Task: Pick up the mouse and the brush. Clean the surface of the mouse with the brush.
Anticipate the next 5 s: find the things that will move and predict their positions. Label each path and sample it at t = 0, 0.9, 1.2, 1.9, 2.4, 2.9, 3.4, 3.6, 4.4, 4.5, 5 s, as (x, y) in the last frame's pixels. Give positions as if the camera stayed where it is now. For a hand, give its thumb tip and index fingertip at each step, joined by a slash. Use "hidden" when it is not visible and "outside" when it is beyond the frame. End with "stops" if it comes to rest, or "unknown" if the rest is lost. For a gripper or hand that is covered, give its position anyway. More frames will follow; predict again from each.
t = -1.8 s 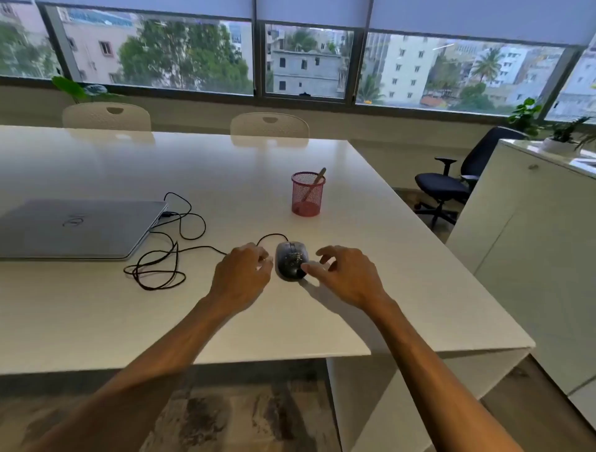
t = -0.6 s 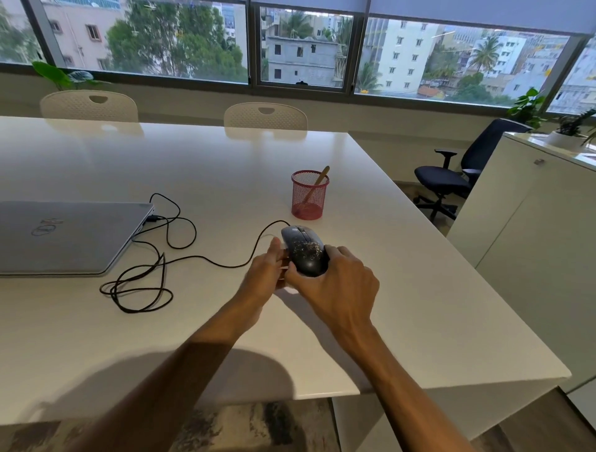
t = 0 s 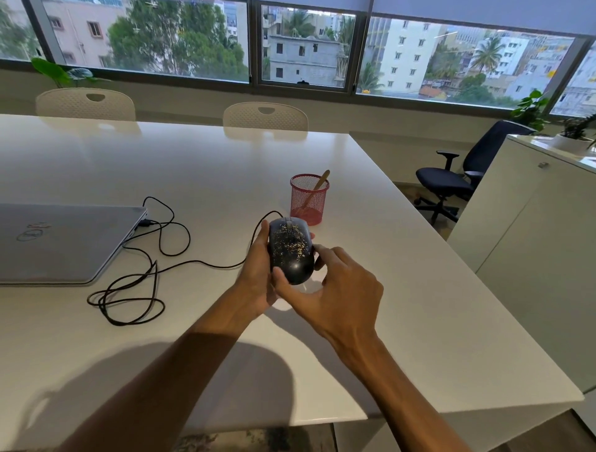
black wired computer mouse: (292, 250) (290, 245) (292, 247) (292, 249) (288, 275) (275, 358) outside outside outside outside outside
small wooden-handled brush: (315, 191) (315, 190) (313, 190) (328, 168) (348, 192) (375, 298) outside outside outside outside outside
left hand: (269, 223)/(304, 237) (279, 210)/(309, 224) (276, 212)/(311, 230) (279, 213)/(309, 230) (269, 237)/(306, 250) (249, 305)/(313, 316) outside outside outside outside outside
right hand: (276, 265)/(302, 248) (320, 174)/(330, 176) (319, 173)/(326, 176) (342, 151)/(344, 151) (366, 174)/(357, 174) (411, 276)/(396, 276) outside/(506, 445) outside outside outside outside

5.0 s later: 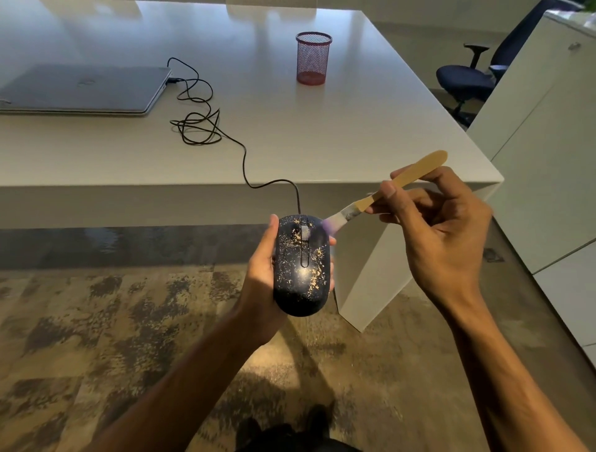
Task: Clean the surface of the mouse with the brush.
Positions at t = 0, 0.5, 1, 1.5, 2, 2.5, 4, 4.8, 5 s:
black wired computer mouse: (302, 265) (300, 267) (299, 272) (301, 268) (300, 265) (299, 267) (292, 248) (297, 242) (296, 242)
small wooden-handled brush: (384, 192) (387, 181) (374, 193) (382, 220) (399, 228) (404, 239) (386, 265) (363, 289) (382, 274)
left hand: (281, 219)/(334, 244) (277, 218)/(328, 239) (281, 225)/(325, 247) (281, 221)/(325, 236) (279, 219)/(320, 231) (272, 222)/(318, 233) (267, 210)/(312, 220) (269, 204)/(316, 218) (267, 203)/(315, 216)
right hand: (389, 183)/(392, 171) (390, 174)/(394, 160) (381, 186)/(385, 175) (388, 213)/(396, 197) (404, 222)/(411, 209) (404, 234)/(414, 223) (392, 260)/(398, 248) (362, 287)/(372, 271) (381, 272)/(394, 256)

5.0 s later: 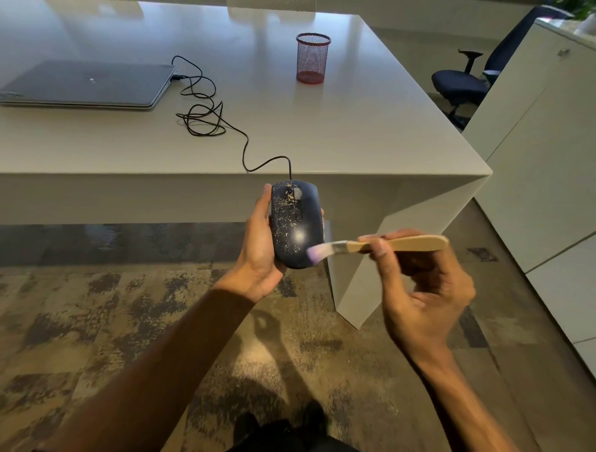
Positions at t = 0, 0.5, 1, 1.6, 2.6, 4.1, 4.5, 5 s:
black wired computer mouse: (297, 225) (296, 226) (297, 231) (299, 235) (300, 233) (303, 246) (301, 239) (303, 240)
small wooden-handled brush: (377, 246) (351, 252) (375, 228) (380, 228) (399, 215) (373, 172) (358, 219) (354, 226)
left hand: (270, 187)/(315, 201) (268, 191)/(312, 203) (271, 196)/(314, 207) (272, 198)/(315, 209) (276, 191)/(318, 206) (282, 208)/(327, 223) (278, 203)/(320, 214) (276, 204)/(318, 211)
right hand: (376, 244)/(388, 229) (356, 247)/(367, 231) (376, 225)/(386, 210) (386, 222)/(394, 211) (399, 210)/(411, 199) (385, 160)/(387, 154) (356, 212)/(360, 197) (353, 223)/(363, 208)

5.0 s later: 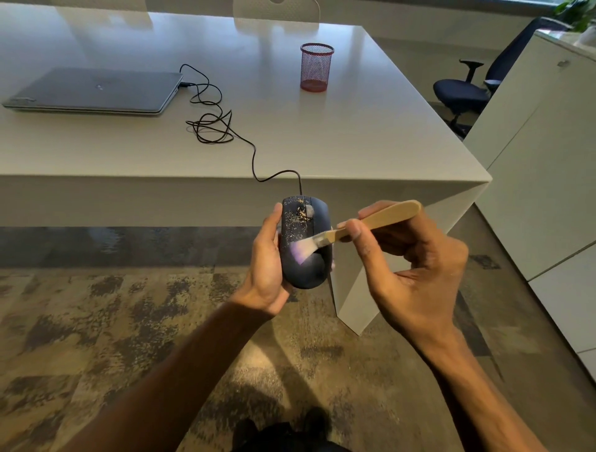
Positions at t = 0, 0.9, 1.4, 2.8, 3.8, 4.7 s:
black wired computer mouse: (305, 242) (308, 250) (309, 252) (309, 253) (310, 255) (308, 250)
small wooden-handled brush: (355, 227) (367, 181) (360, 173) (346, 193) (371, 168) (348, 173)
left hand: (279, 207)/(321, 214) (283, 215)/(321, 225) (288, 217)/(324, 227) (283, 220)/(322, 232) (288, 220)/(328, 233) (282, 213)/(318, 226)
right hand: (354, 224)/(364, 210) (362, 179)/(368, 165) (354, 168)/(361, 158) (344, 178)/(346, 170) (370, 155)/(374, 150) (356, 160)/(360, 153)

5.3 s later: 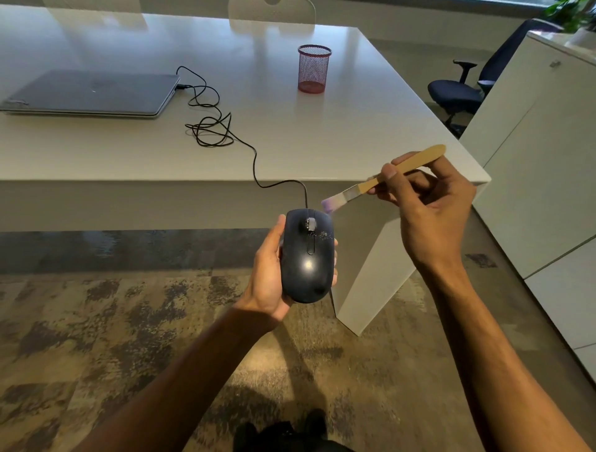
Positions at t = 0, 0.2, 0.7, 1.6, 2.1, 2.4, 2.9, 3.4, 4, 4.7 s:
black wired computer mouse: (307, 255) (308, 253) (306, 250) (305, 245) (308, 244) (307, 244) (314, 253) (312, 253) (309, 236) (301, 231)
small wooden-handled brush: (384, 177) (373, 181) (391, 182) (386, 200) (353, 245) (400, 227) (354, 209) (347, 188) (349, 230) (398, 237)
left hand: (286, 217)/(332, 234) (287, 215)/(334, 232) (285, 213)/(333, 231) (283, 209)/(327, 224) (280, 214)/(316, 219) (280, 212)/(319, 219) (287, 218)/(323, 224) (286, 217)/(325, 226) (280, 204)/(318, 211) (281, 200)/(322, 210)
right hand: (386, 167)/(387, 162) (382, 166)/(383, 161) (392, 171)/(397, 164) (398, 186)/(402, 177) (353, 242)/(364, 229) (392, 225)/(407, 214) (353, 205)/(363, 192) (351, 176)/(359, 171) (349, 223)/(357, 217) (396, 232)/(404, 224)

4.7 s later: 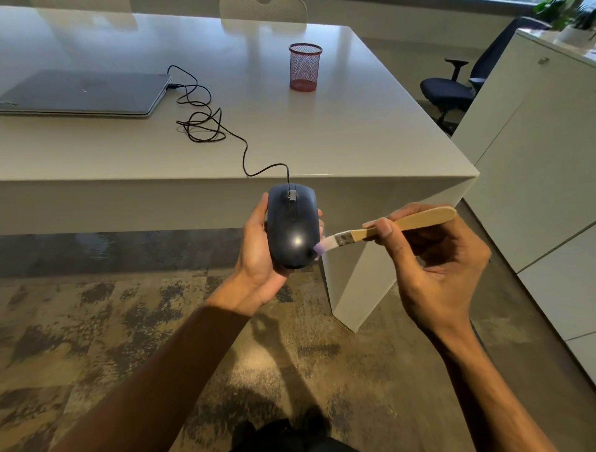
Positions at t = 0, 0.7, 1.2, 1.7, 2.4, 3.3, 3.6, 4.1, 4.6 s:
black wired computer mouse: (292, 226) (308, 242) (311, 243) (312, 245) (314, 247) (312, 246) (311, 244) (307, 238) (309, 239)
small wooden-handled brush: (385, 228) (394, 188) (377, 206) (394, 168) (376, 169) (361, 162) (366, 151) (347, 173) (351, 147)
left hand: (272, 195)/(312, 205) (293, 205)/(340, 224) (291, 206)/(336, 221) (291, 208)/(340, 226) (292, 210)/(339, 228) (289, 207)/(324, 220) (288, 209)/(323, 216) (283, 204)/(314, 210) (283, 205)/(312, 210)
right hand: (382, 223)/(390, 215) (398, 180)/(399, 173) (378, 192)/(386, 183) (397, 153)/(405, 149) (375, 157)/(382, 153) (359, 149)/(363, 139) (356, 139)/(365, 130) (330, 170)/(340, 147) (334, 142)/(347, 123)

